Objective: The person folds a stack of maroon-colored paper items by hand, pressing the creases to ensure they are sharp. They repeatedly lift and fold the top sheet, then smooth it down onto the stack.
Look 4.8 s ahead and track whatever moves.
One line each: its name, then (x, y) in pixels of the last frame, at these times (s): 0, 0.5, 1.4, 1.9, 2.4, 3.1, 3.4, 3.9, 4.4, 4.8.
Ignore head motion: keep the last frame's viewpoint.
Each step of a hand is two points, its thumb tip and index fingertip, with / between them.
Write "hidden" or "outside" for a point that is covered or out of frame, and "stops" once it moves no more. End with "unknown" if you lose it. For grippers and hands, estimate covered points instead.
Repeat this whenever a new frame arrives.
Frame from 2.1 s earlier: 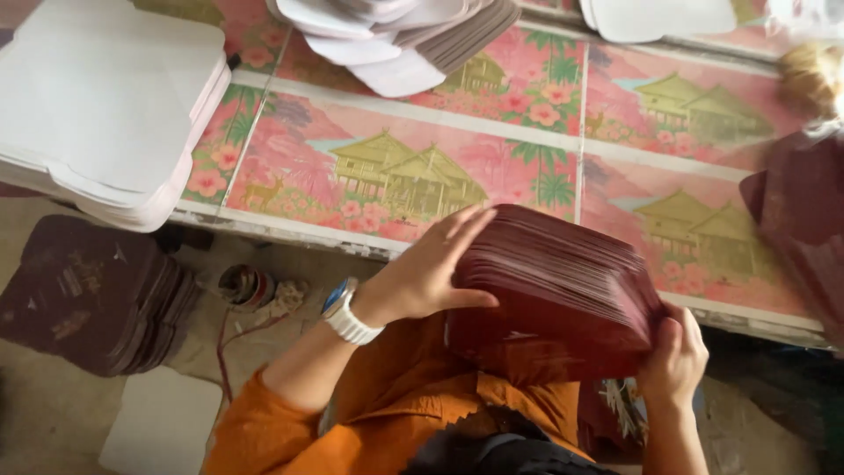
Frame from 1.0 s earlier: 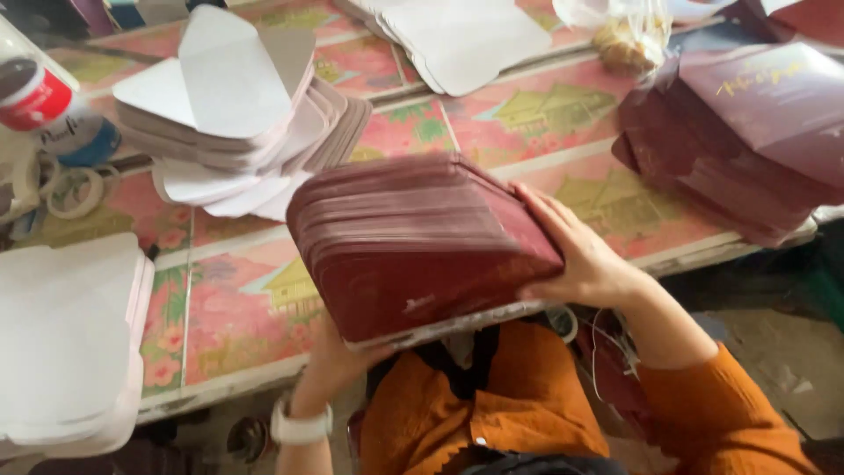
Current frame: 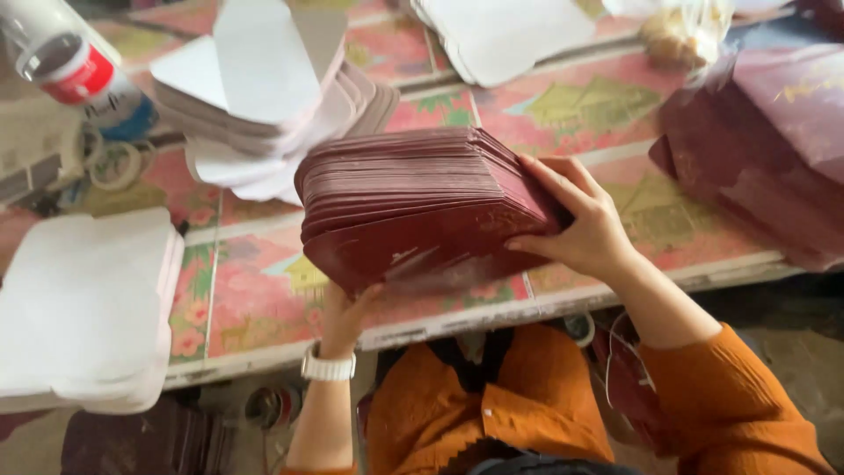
stack of maroon paper envelope blanks: (425, 214) (454, 223) (522, 223) (463, 253) (494, 236) (476, 239) (479, 418) (471, 372) (457, 353) (439, 346)
left hand: (386, 282)/(377, 257) (408, 296)/(386, 257) (518, 211)/(521, 210) (448, 265)/(403, 164) (431, 241)/(399, 184) (417, 276)/(392, 241) outside (441, 399)/(420, 361) (423, 337)/(405, 302) (473, 400)/(467, 364)
right hand: (510, 247)/(526, 154) (535, 276)/(555, 171) (614, 263)/(613, 219) unknown

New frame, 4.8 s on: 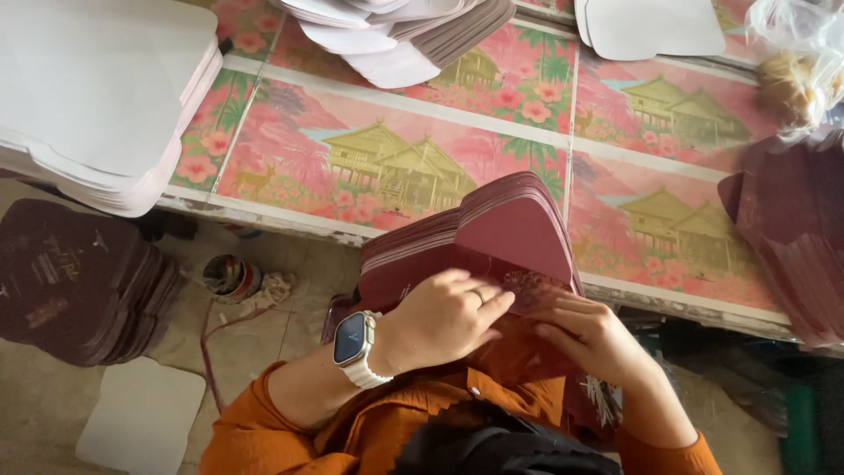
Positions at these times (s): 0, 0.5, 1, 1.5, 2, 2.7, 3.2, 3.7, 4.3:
stack of maroon paper envelope blanks: (481, 270) (470, 273) (467, 275) (467, 274) (461, 276) (465, 280) stops
left hand: (496, 332)/(504, 297) (503, 365)/(502, 346) (505, 368)/(493, 349) (517, 386)/(510, 357) (516, 388)/(509, 358) (522, 402)/(519, 353) (520, 400)/(507, 355) (523, 399)/(506, 349) (525, 398)/(509, 348)
right hand: (534, 324)/(530, 323) (542, 312)/(526, 289) (532, 315)/(527, 291) (541, 324)/(528, 302) (547, 329)/(531, 317) (544, 295)/(541, 263) (532, 300)/(530, 273) (533, 325)/(528, 305) (543, 319)/(533, 310)

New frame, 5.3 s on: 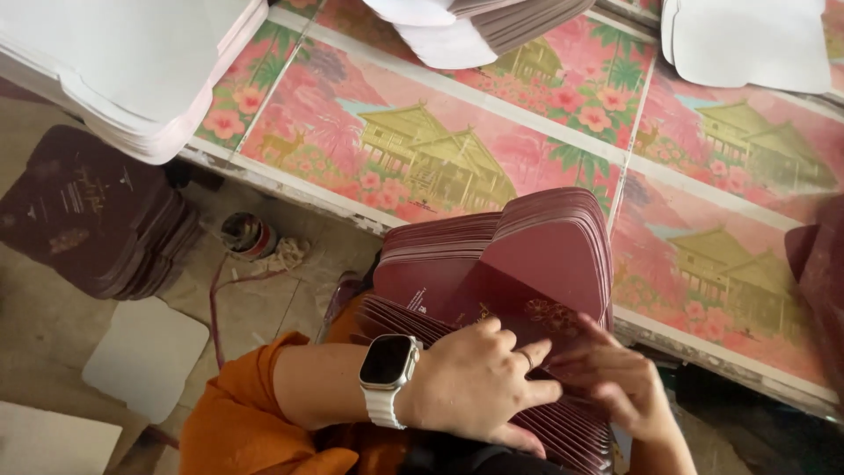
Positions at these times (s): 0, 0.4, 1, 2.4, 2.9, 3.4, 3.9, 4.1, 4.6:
stack of maroon paper envelope blanks: (494, 303) (492, 303) (491, 304) (530, 301) (525, 310) (506, 299) (508, 302) (509, 311) (505, 304)
left hand: (541, 460)/(563, 389) (540, 453)/(536, 384) (538, 457)/(549, 390) (549, 465)/(577, 384) (549, 474)/(564, 387) (551, 459)/(562, 381) (554, 464)/(573, 383) (559, 469)/(589, 385) (551, 441)/(563, 339)
right hand: (595, 374)/(559, 372) (583, 379)/(553, 372) (586, 334)/(580, 309) (583, 324)/(583, 290) (573, 323)/(576, 297) (569, 350)/(565, 324) (566, 342)/(566, 331) (607, 363)/(573, 361) (598, 394)/(564, 345)

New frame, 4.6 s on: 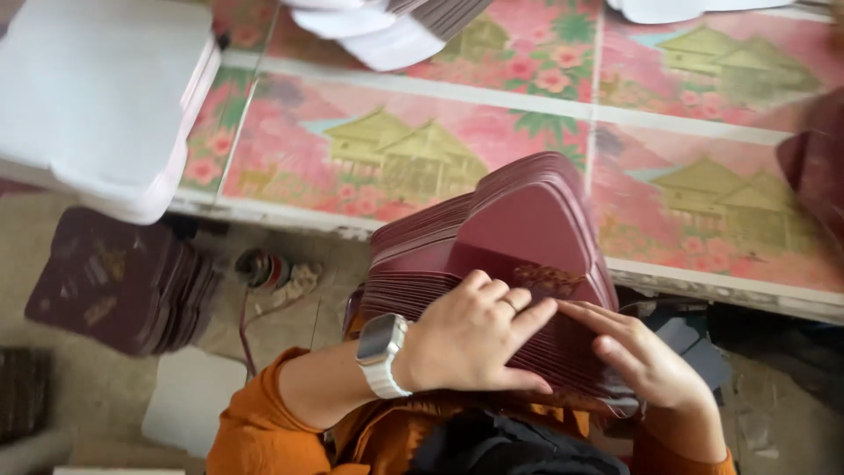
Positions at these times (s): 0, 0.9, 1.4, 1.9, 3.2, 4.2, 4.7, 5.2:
stack of maroon paper envelope blanks: (488, 277) (515, 284) (530, 296) (533, 306) (477, 303) (477, 302) (476, 297) (482, 302)
left hand: (548, 397)/(547, 298) (522, 414)/(565, 359) (552, 449)/(559, 342) (552, 378)/(565, 325) (546, 396)/(566, 366) (546, 391)/(567, 347) (554, 363)/(562, 296) (545, 387)/(526, 356)
right hand: (594, 345)/(559, 306) (592, 321)/(570, 286) (585, 330)/(571, 296) (590, 304)/(566, 283) (585, 329)/(559, 312) (574, 304)/(568, 333) (572, 316)/(579, 323) (591, 256)/(593, 253)

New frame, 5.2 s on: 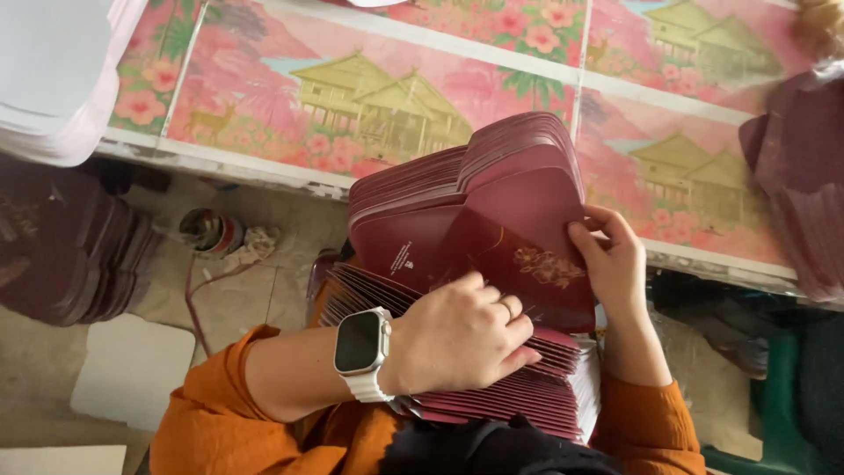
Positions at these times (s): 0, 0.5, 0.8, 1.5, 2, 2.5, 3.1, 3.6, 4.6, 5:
stack of maroon paper envelope blanks: (468, 270) (470, 268) (484, 263) (468, 269) (467, 274) (470, 267) (469, 274) (475, 276) (466, 269) (472, 273)
left hand: (538, 355)/(517, 325) (546, 353)/(518, 329) (548, 351)/(560, 306) (537, 351)/(515, 323) (537, 351)/(525, 305) (539, 367)/(538, 324) (539, 361)/(550, 312) (540, 362)/(535, 325) (536, 352)/(541, 310) (546, 354)/(531, 316)
right hand: (574, 227)/(576, 224) (551, 256)/(561, 215) (598, 261)/(558, 245) (548, 255)/(546, 232) (537, 281)/(537, 242) (549, 288)/(540, 274) (588, 263)/(574, 244) (572, 317)/(550, 321) (560, 308)/(540, 298) (548, 306)/(539, 289)

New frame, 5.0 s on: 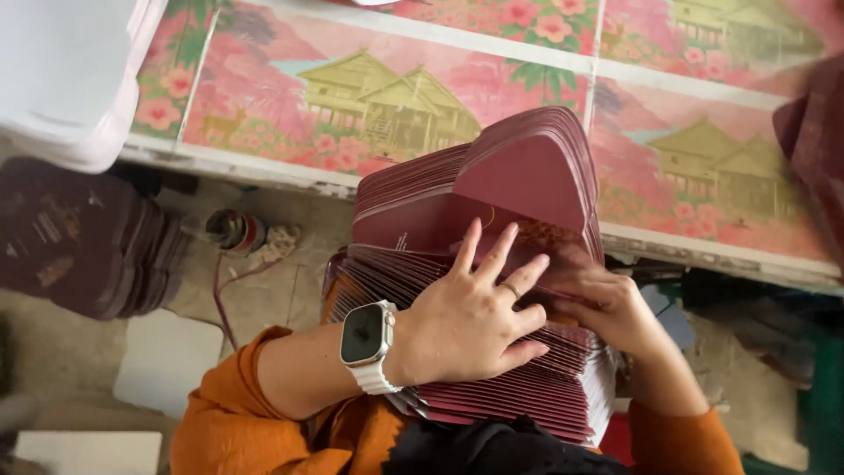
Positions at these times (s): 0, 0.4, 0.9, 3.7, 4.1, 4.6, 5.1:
stack of maroon paper envelope blanks: (475, 270) (485, 266) (490, 267) (512, 229) (475, 274) (483, 275) (532, 268)
left hand: (546, 355)/(533, 316) (551, 343)/(525, 309) (546, 354)/(531, 313) (566, 331)/(592, 286) (540, 351)/(525, 310) (533, 348)/(527, 304) (556, 344)/(536, 298)
right hand: (555, 305)/(546, 287) (550, 243)/(556, 206) (551, 242)/(553, 206) (569, 206)/(559, 184) (556, 295)/(551, 285) (562, 268)/(558, 242) (618, 311)/(557, 297)

